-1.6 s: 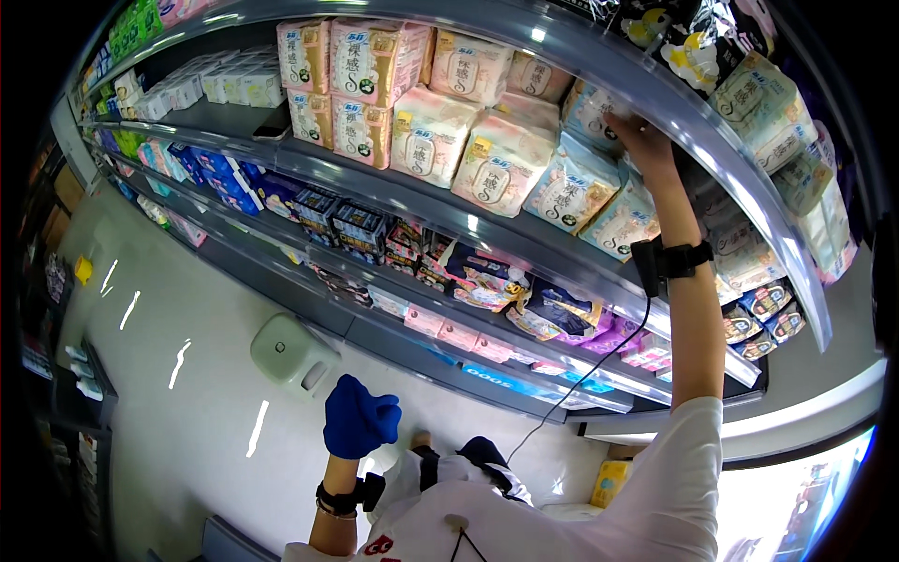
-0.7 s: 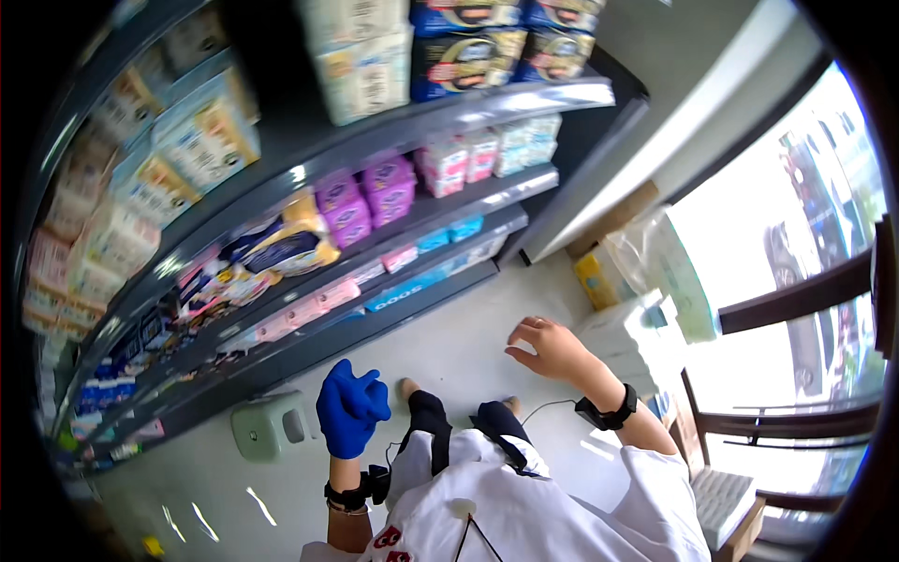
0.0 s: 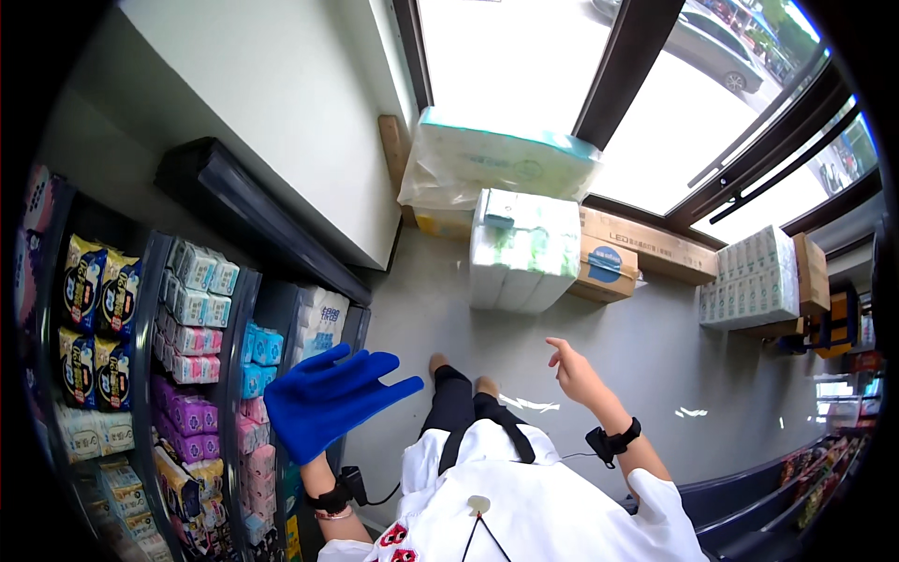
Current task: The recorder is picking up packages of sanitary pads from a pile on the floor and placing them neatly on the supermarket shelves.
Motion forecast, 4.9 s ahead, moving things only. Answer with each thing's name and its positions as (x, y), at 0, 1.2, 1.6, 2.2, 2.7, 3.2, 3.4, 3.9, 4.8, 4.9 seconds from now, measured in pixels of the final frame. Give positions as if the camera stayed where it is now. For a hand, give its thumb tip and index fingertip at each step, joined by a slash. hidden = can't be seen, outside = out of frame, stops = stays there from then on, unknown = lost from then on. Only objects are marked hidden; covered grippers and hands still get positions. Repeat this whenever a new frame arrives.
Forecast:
blue cleaning cloth: (330, 398) (364, 245) (349, 313) (353, 424) (287, 510) (251, 522) (245, 518) (243, 520) (216, 559) (219, 560)
light blue sanitary pad pack: (499, 208) (436, 191) (372, 257) (410, 391) (294, 492) (240, 500) (241, 526) (210, 492) (214, 532) (214, 533)
left hand: (275, 403)/(285, 382) (380, 235)/(375, 227) (329, 293)/(352, 275) (372, 388)/(340, 347) (330, 488)/(246, 466) (251, 499)/(211, 481) (238, 500)/(217, 478) (232, 507)/(219, 498) (216, 539)/(188, 531) (211, 541)/(194, 529)
right hand: (559, 357)/(549, 340) (444, 229)/(472, 205) (408, 261)/(399, 240) (433, 375)/(402, 337) (321, 487)/(291, 434) (280, 503)/(233, 483) (274, 536)/(228, 517) (212, 519)/(189, 468) (217, 525)/(215, 502) (217, 527)/(211, 500)

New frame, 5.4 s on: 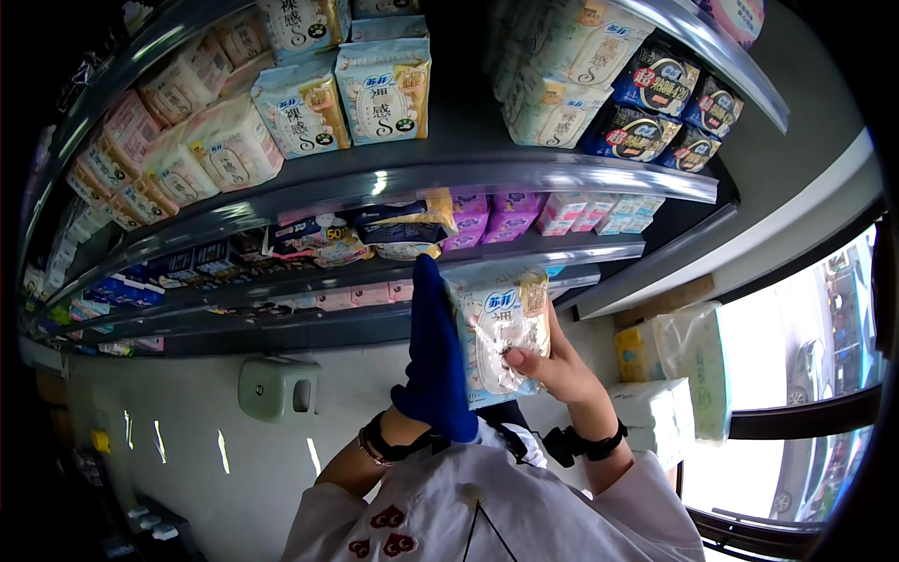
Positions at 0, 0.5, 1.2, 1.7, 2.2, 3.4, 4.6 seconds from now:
blue cleaning cloth: (433, 354) (405, 340) (446, 348) (412, 325) (446, 322) (365, 392) (308, 440)
light blue sanitary pad pack: (499, 333) (464, 333) (504, 360) (495, 360) (505, 370) (505, 133) (404, 18)
left hand: (489, 344)/(437, 274) (405, 289)/(442, 266) (494, 345)/(480, 292) (460, 304)/(469, 269) (475, 348)/(466, 307) (382, 363)/(361, 343) (340, 427)/(295, 412)
right hand: (511, 352)/(513, 290) (517, 331)/(502, 291) (497, 357)/(492, 307) (525, 354)/(505, 306) (523, 353)/(515, 289) (559, 117)/(523, 102) outside

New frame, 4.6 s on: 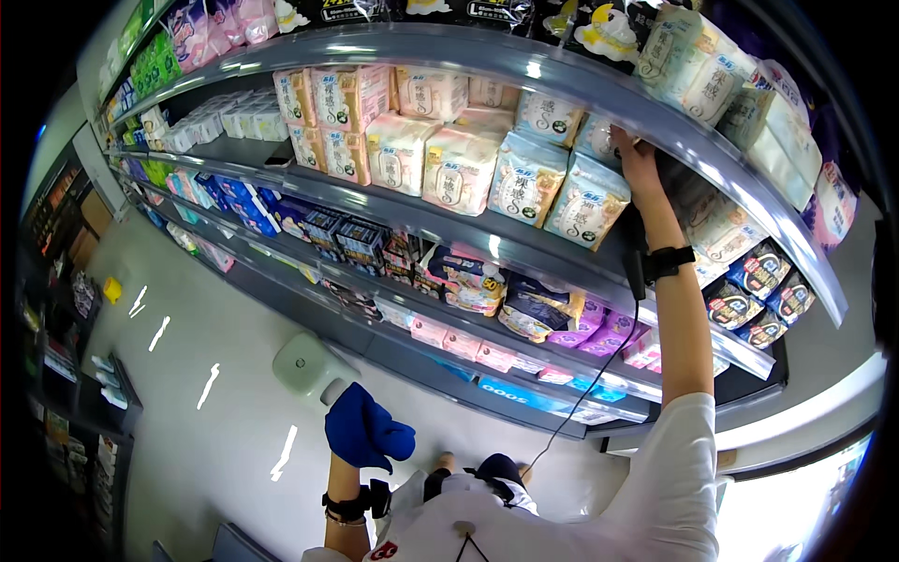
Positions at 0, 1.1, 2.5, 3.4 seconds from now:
blue cleaning cloth: (365, 429) (453, 425) (471, 412) (271, 320)
left hand: (401, 432)/(370, 400) (485, 439)/(485, 384) (448, 434)/(432, 381) (250, 346)/(223, 311)
right hand: (608, 120)/(625, 108) (460, 430)/(465, 385) (515, 398)/(476, 384) (554, 390)/(537, 390)

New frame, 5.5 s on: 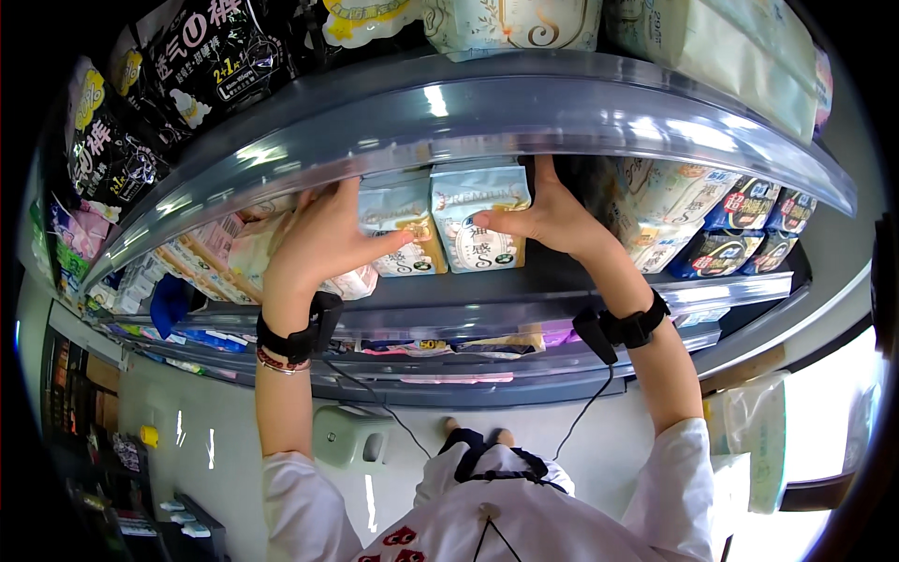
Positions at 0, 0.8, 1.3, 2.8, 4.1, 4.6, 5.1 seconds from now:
light blue sanitary pad pack: (397, 153) (397, 153) (411, 157) (431, 158) (412, 155) stops
light blue sanitary pad pack: (400, 228) (426, 228) stops
light blue sanitary pad pack: (480, 219) (509, 220) (518, 217) (525, 211) (510, 214) stops
left hand: (402, 237)/(358, 156) (433, 228)/(401, 164) (410, 181)/(376, 163) (385, 159)/(376, 122) (357, 198)/(372, 170) (350, 180)/(348, 166) (436, 280)/(381, 233)
right hand: (479, 217)/(525, 133) (500, 215)/(543, 135) (514, 203)/(557, 139) (525, 187)/(553, 139) (511, 206)/(533, 176) (509, 207)/(532, 171) (511, 205)/(542, 165)

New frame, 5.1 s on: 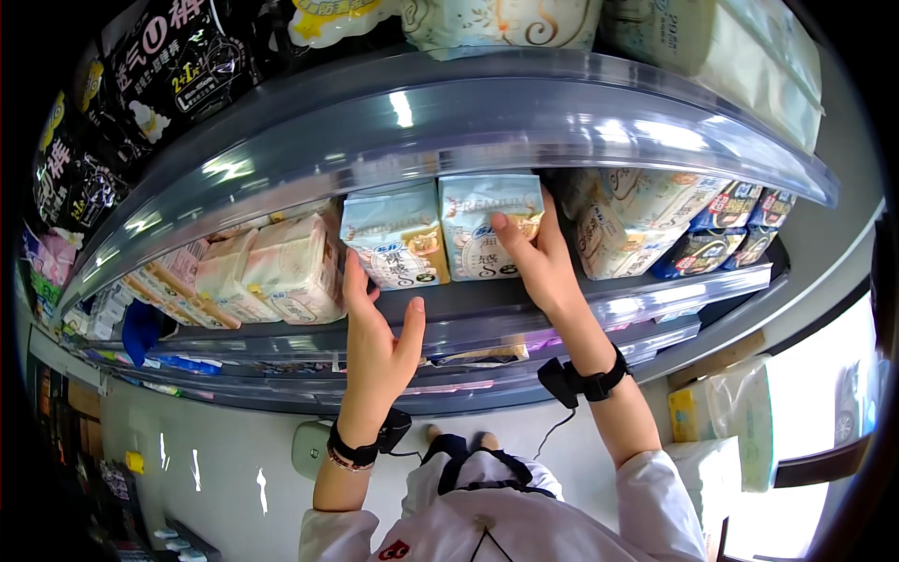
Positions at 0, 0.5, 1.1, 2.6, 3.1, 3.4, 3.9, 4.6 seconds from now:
light blue sanitary pad pack: (490, 228) (492, 232) (495, 226) (576, 227) stops
pale green-white sanitary pad pack: (664, 198) (664, 198) (664, 198) (635, 191) (601, 202) (625, 204) (652, 228) (733, 286)
pale green-white sanitary pad pack: (628, 249) (628, 249) (628, 249) (628, 249) (628, 249) (628, 249) (612, 307) (632, 397)
left hand: (416, 297)/(355, 249) (492, 408)/(486, 371) unknown
right hand: (494, 214)/(522, 169) (517, 207)/(543, 173) (528, 197)/(545, 170) (644, 271)/(669, 213) (590, 275)/(631, 202) (637, 258)/(654, 186) (669, 244)/(649, 189) (760, 316)/(728, 294)

